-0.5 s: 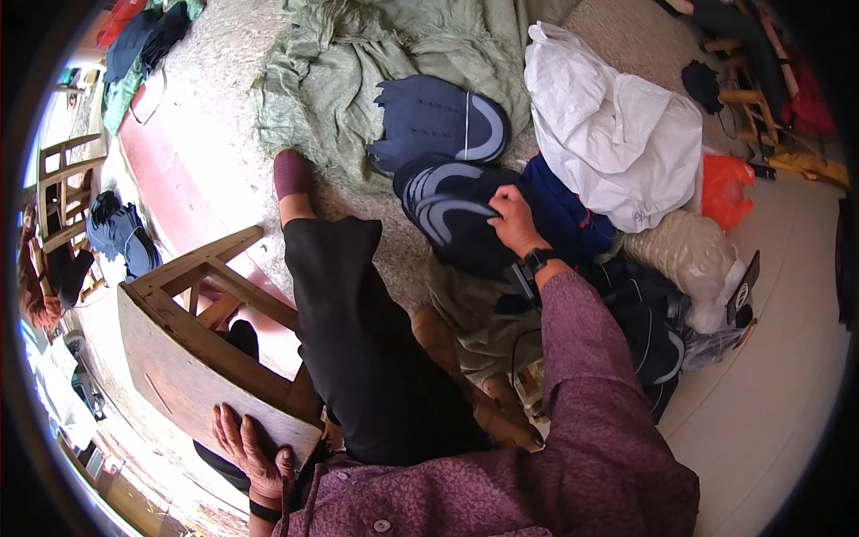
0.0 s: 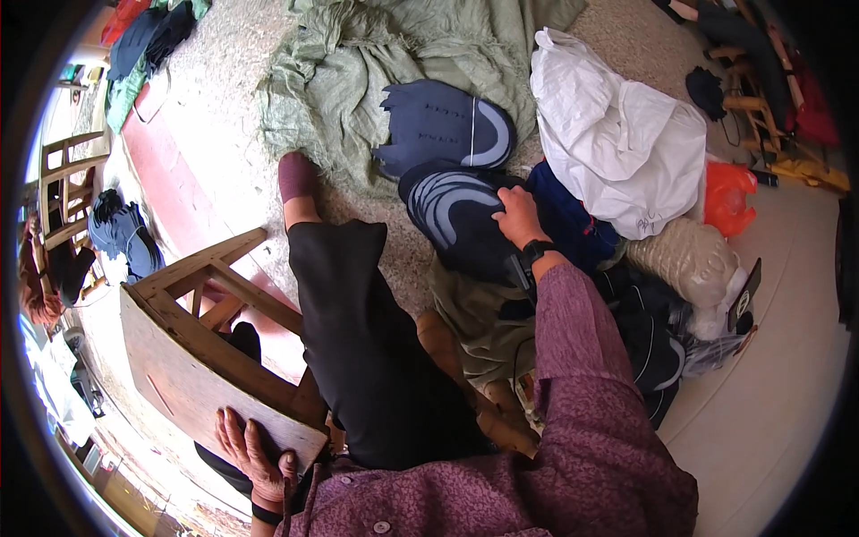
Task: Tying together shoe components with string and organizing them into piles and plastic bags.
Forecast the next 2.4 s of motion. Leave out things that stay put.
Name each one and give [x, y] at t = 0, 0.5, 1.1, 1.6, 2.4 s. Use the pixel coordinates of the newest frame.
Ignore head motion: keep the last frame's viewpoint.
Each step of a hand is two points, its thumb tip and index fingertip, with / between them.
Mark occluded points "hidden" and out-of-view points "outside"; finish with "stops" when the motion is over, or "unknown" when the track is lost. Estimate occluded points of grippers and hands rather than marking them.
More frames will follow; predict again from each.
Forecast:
stack of dark navy shoe uppers with grey curved trim: [470, 222] [469, 226] [469, 224] [468, 226] [485, 239]
right hand: [497, 216]/[501, 200] [492, 231]/[497, 216] [496, 214]/[495, 197] [493, 215]/[494, 205] [513, 236]/[514, 220]

